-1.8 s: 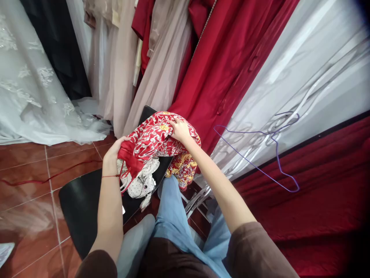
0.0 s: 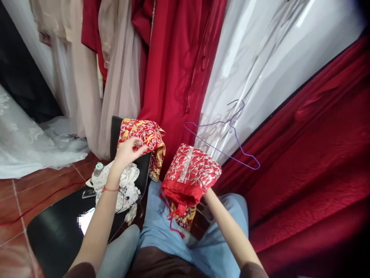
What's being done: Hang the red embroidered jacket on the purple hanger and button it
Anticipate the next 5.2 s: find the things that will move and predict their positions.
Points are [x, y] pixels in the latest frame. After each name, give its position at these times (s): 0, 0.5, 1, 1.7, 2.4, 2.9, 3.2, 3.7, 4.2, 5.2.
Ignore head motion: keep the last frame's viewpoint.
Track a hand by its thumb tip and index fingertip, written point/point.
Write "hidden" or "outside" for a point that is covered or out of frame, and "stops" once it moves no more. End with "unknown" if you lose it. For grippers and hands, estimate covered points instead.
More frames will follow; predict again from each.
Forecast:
red embroidered skirt: hidden [197, 188] [201, 184] [207, 192] [221, 212] [218, 212] [217, 211] [220, 206] [220, 187] [208, 188]
purple wire hanger: [227, 137] [227, 137] [227, 137] [227, 137] [220, 136] [219, 135] [217, 135] [215, 136] [215, 134] [215, 130]
left hand: [147, 151]/[143, 144] [175, 179]/[182, 175] [203, 150]/[200, 151] [218, 162]/[216, 161] [218, 162]/[212, 162] [218, 162]/[211, 162] [217, 163]/[211, 163] [218, 164]/[215, 164] unknown

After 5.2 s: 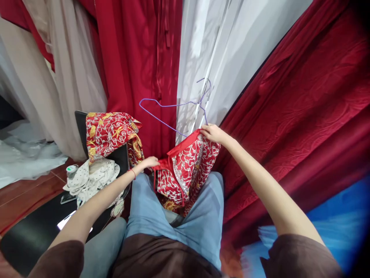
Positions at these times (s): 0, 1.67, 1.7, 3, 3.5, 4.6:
red embroidered skirt: [185, 171] [189, 165] [189, 165] [185, 163] stops
purple wire hanger: [185, 114] [199, 115] stops
right hand: [200, 131]/[202, 135] [214, 130]/[212, 130] [215, 130]/[213, 130] [190, 135]/[188, 133] [183, 129]/[175, 130] [226, 131]/[225, 127]

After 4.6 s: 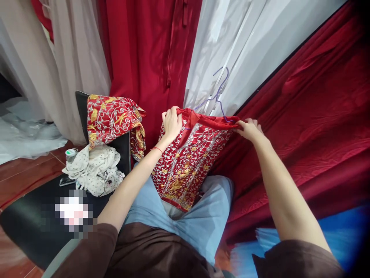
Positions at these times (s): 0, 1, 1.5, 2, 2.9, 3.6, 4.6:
red embroidered skirt: [188, 157] [194, 155] [194, 153] [194, 153] [194, 152] [195, 150] [188, 151]
left hand: [180, 112]/[181, 110] [178, 109]/[176, 111] [179, 111]/[177, 114] [179, 112]/[178, 114] [177, 125]/[173, 117] [171, 160]/[171, 158] [173, 156]/[171, 157]
right hand: [236, 129]/[236, 124] [232, 122]/[236, 120] [180, 150]/[183, 153] [176, 149]/[176, 151] [176, 150]/[175, 155] [172, 158]/[172, 165] [184, 115]/[183, 120]

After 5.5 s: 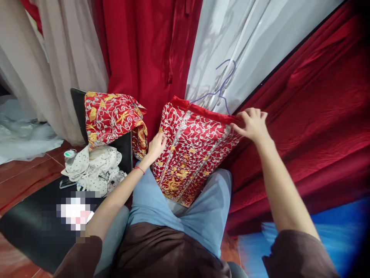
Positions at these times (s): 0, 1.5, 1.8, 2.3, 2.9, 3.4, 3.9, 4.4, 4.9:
red embroidered skirt: [191, 151] [200, 139] [199, 135] [202, 139] [204, 139] [203, 139] [204, 140] [204, 137] [206, 135]
left hand: [166, 137]/[166, 138] [189, 93]/[182, 102] [194, 95]/[191, 99] [176, 140]/[174, 141] [170, 148]/[168, 150] [175, 145]/[176, 145] [169, 143]/[171, 143] [179, 132]/[179, 138] [171, 143]/[173, 145]
right hand: [230, 124]/[235, 117] [239, 119]/[238, 122] [233, 122]/[231, 122] [183, 135]/[182, 132] [181, 137]/[183, 136] [179, 146]/[179, 149] [183, 152]/[179, 152] [177, 157]/[177, 163] [180, 129]/[177, 132]

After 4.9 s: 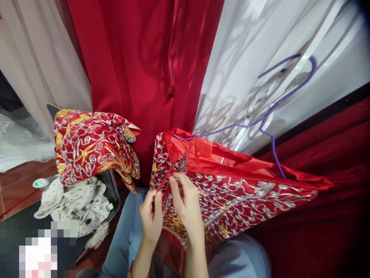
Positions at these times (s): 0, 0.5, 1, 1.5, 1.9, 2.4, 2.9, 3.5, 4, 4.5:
red embroidered skirt: [220, 193] [218, 187] [219, 187] [217, 187] [218, 187] [216, 188] stops
left hand: [159, 193]/[163, 195] [164, 192]/[165, 202] [172, 183]/[168, 177] [179, 160]/[176, 151] [191, 140]/[192, 144] [186, 141]/[188, 141] [176, 129]/[170, 125] [180, 148]/[184, 141] [187, 153]/[189, 153] [196, 175]/[195, 166]
right hand: [173, 177]/[168, 179] [189, 192]/[191, 181] [192, 181]/[184, 182] [199, 180]/[198, 166] [199, 143]/[190, 147] [203, 147]/[198, 150] [206, 148]/[204, 147] [203, 156]/[204, 157] [200, 159]/[189, 157] [194, 164]/[185, 163]

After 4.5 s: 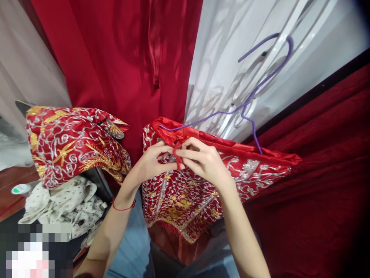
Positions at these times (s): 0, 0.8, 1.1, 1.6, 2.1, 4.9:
red embroidered skirt: [202, 179] [201, 179] [201, 178] [203, 178] [208, 194] [220, 206]
red embroidered jacket: [74, 144] [74, 144] [74, 144] [74, 144] [74, 144] [125, 187]
left hand: [184, 167]/[183, 158] [159, 130]/[157, 129] [155, 130]/[155, 129] [167, 136]/[162, 124] [162, 111]/[159, 111] [148, 204]/[147, 173]
right hand: [181, 156]/[173, 155] [206, 143]/[204, 143] [213, 146]/[211, 148] [264, 164]/[276, 153] [297, 163]/[292, 158] [136, 181]/[140, 165]

